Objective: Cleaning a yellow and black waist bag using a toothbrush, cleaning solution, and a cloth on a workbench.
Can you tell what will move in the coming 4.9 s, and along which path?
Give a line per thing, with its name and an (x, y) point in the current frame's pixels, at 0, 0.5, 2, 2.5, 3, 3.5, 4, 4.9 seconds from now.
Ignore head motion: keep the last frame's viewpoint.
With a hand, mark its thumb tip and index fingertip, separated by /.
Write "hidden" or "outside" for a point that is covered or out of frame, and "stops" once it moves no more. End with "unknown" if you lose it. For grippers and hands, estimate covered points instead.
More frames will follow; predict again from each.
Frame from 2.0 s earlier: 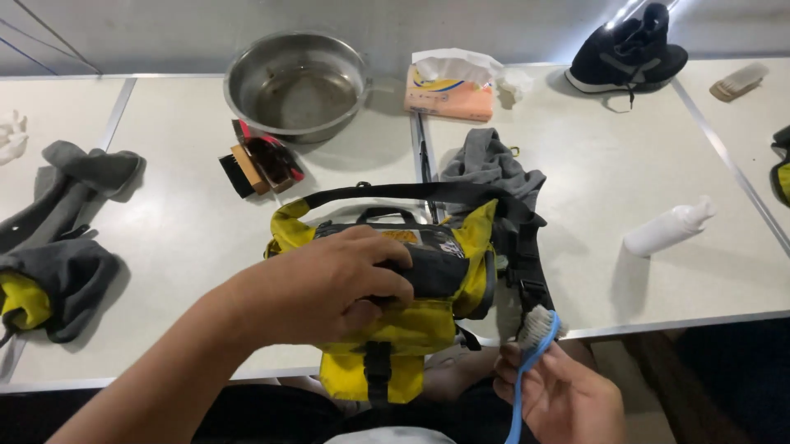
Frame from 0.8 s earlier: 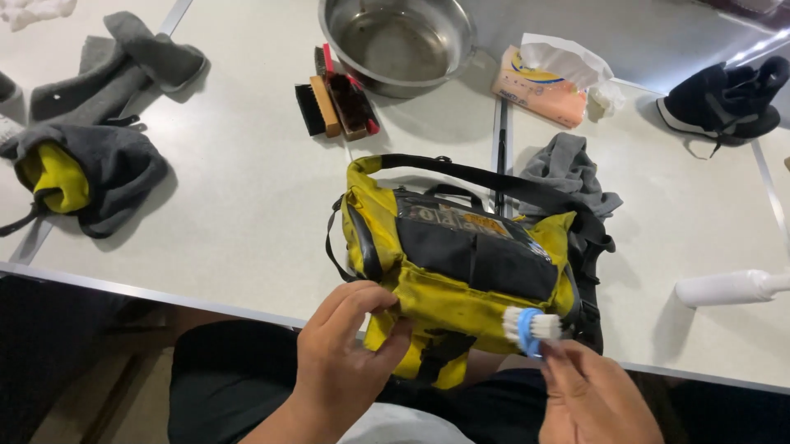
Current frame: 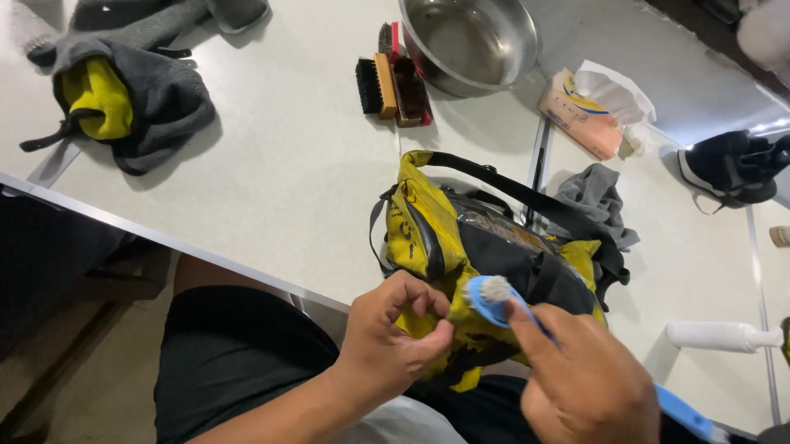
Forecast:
yellow and black waist bag: (494, 271) (487, 264) (506, 266) (520, 268) (508, 272) (522, 274) (519, 272) (504, 274)
blue long-handled brush: (592, 360) (606, 351) (621, 348) (627, 344) (633, 313) (623, 351) (625, 323) (608, 338)
left hand: (448, 320)/(423, 318) (447, 326)/(420, 320) (476, 311)/(441, 313) (481, 314)/(443, 312) (468, 310)/(435, 310) (486, 325)/(436, 310) (465, 322)/(434, 319) (460, 315)/(460, 320)
right hand: (558, 360)/(511, 304) (560, 343)/(523, 294) (566, 351)/(523, 298) (572, 349)/(528, 299) (589, 331)/(537, 277) (570, 357)/(518, 318) (573, 332)/(528, 286) (553, 341)/(560, 298)

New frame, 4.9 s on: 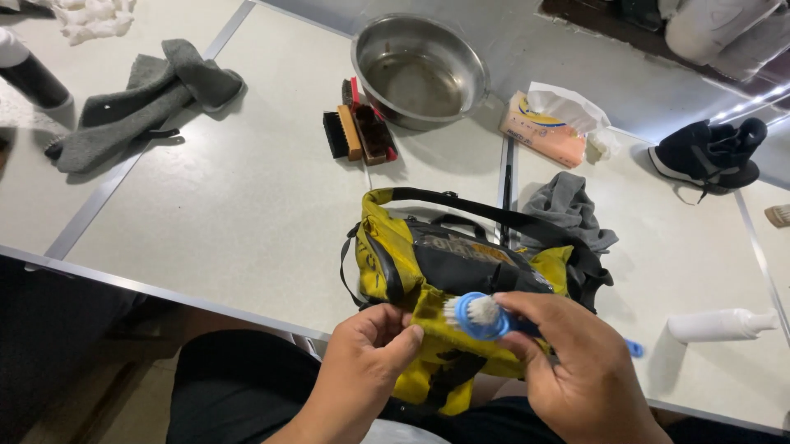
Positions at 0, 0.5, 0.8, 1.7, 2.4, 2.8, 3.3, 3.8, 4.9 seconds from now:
blue long-handled brush: (549, 331) (531, 313) (535, 320) (544, 316) (564, 299) (556, 314) (554, 288) (544, 324) (544, 335)
left hand: (423, 327)/(423, 332) (429, 334)/(430, 325) (439, 339)/(429, 330) (430, 331)/(428, 319) (424, 323)/(421, 314) (420, 325)/(419, 315) (422, 318)/(422, 310) (425, 321)/(424, 309) (419, 319)/(417, 309)
right hand: (504, 340)/(500, 298) (497, 308)/(450, 286) (490, 344)/(445, 307) (497, 330)/(455, 300) (520, 309)/(477, 280) (509, 326)/(467, 297) (518, 296)/(469, 269) (488, 329)/(446, 304) (468, 349)/(445, 319)

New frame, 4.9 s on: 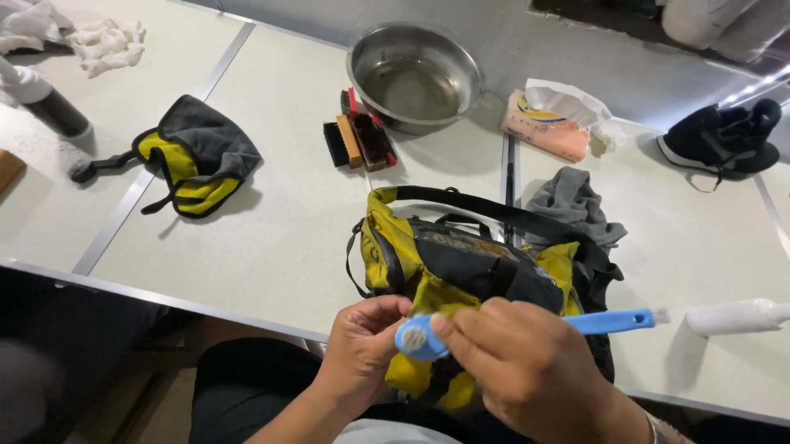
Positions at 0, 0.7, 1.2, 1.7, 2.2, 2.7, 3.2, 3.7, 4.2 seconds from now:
yellow and black waist bag: (469, 280) (468, 284) (461, 287) (458, 283) stops
blue long-handled brush: (531, 328) (554, 273) (495, 337) (500, 337) (492, 338) (511, 312) (511, 304) (509, 298) (540, 286)
left hand: (417, 320)/(416, 312) (414, 332)/(412, 321) (413, 331)/(419, 314) (414, 325)/(417, 314) (412, 329)/(416, 314) (411, 330)/(408, 323) (409, 332)/(406, 332) stops
right hand: (458, 345)/(435, 317) (548, 299)/(536, 264) (470, 340)/(426, 301) (465, 340)/(433, 308) (440, 339)/(417, 307) (495, 325)/(450, 283) (487, 307)/(447, 282) (490, 297)/(449, 274) (526, 295)/(475, 254)

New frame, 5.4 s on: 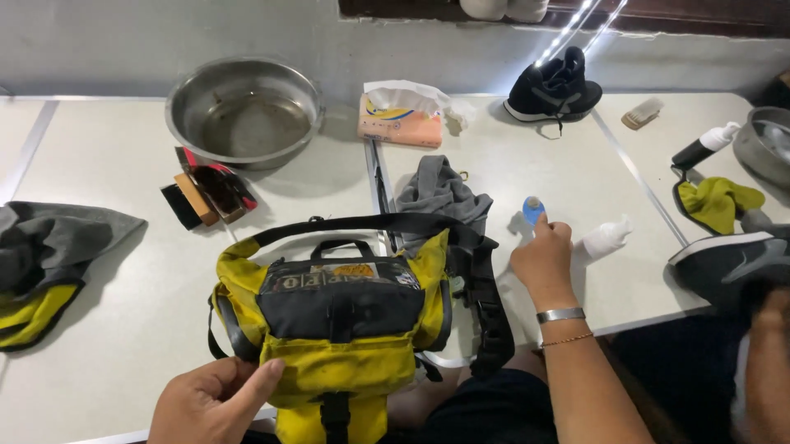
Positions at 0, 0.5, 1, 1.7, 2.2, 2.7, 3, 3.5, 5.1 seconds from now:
yellow and black waist bag: (336, 318) (343, 319) (334, 327) (299, 325) (296, 328) (295, 318) (292, 325) (302, 319) (341, 318)
blue long-handled brush: (538, 232) (533, 239) (528, 247) stops
gray cloth: (438, 197) (439, 196) (512, 243) (343, 316) (336, 346) (341, 318) (285, 324) (281, 328) (419, 336)
left hand: (277, 359)/(248, 409) (237, 363)/(237, 363) (244, 335)/(225, 370) (229, 348)/(227, 372) (231, 349)/(224, 376) (230, 357)/(225, 384) (225, 371)/(236, 378) (206, 365)/(219, 369) (355, 421)/(349, 334)
right hand: (530, 253)/(544, 218) (487, 206)/(471, 203) (505, 236)/(491, 200) (254, 409)/(233, 370) (348, 293)/(339, 282) (268, 424)/(272, 405) (252, 346)/(227, 261) (217, 408)/(214, 331) (416, 430)/(404, 391)

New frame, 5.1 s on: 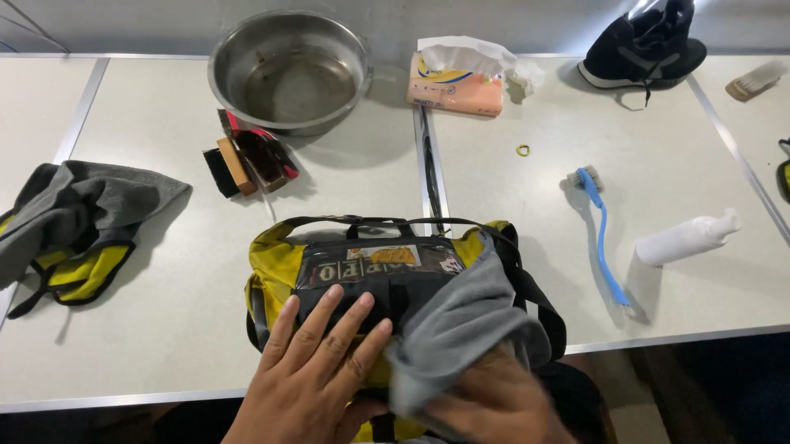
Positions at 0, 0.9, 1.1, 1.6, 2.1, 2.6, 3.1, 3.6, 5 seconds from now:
yellow and black waist bag: (383, 302) (386, 309) (393, 307) (376, 302) (352, 301) (360, 305) (359, 299) (287, 298) (290, 302)
gray cloth: (467, 327) (496, 306) (496, 317) (500, 298) (592, 268) (407, 280) (456, 330) hidden (418, 323)
left hand: (392, 410)/(391, 322) (399, 405)/(394, 286) (401, 400)/(392, 293) (398, 411)/(413, 368) (350, 405)/(384, 372) (272, 228)/(266, 258) (214, 208)/(257, 213) (91, 216)/(193, 163) (101, 262)/(178, 202)
right hand: (460, 433)/(447, 387) (486, 342)/(478, 291) (506, 317)/(487, 264) (515, 288)/(499, 256) (540, 321)/(545, 293) (350, 334)/(351, 288) (413, 389)/(411, 366) unknown

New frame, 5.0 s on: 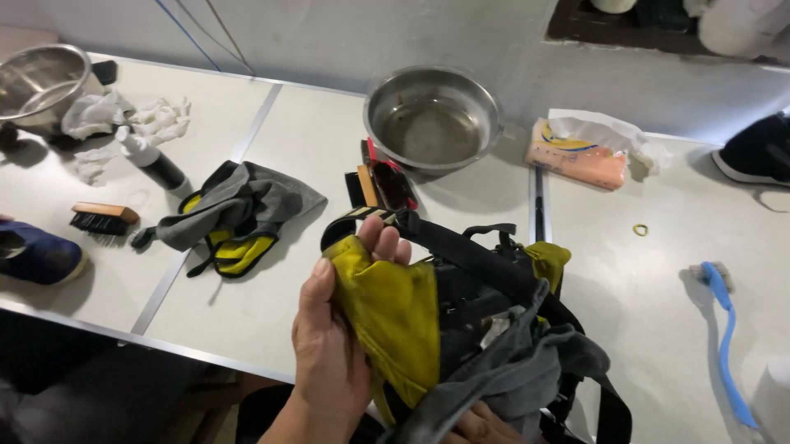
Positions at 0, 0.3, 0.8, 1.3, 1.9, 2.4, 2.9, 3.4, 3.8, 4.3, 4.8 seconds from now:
yellow and black waist bag: (451, 327) (447, 322) (446, 325) (441, 330) (453, 344) (446, 332) (433, 319) (429, 322) (435, 290) stops
gray cloth: (518, 370) (519, 368) outside (620, 266) stops
left hand: (324, 261)/(371, 223) (326, 261)/(366, 235) (314, 263)/(348, 251) (309, 246)/(338, 239) (338, 221)/(368, 240) (336, 216)/(376, 219) (321, 241)/(344, 252) (318, 251)/(341, 260) (314, 264)/(346, 266) (342, 306)/(361, 292) (336, 307)/(355, 303)
right hand: (425, 443)/(410, 416) outside/(489, 406) outside (561, 344)/(551, 316) (698, 131)/(682, 127) (531, 268)/(530, 238) (486, 248)/(471, 248) (482, 241)/(472, 243) (478, 191)/(481, 183) (397, 383)/(382, 335) (403, 389)/(397, 340)

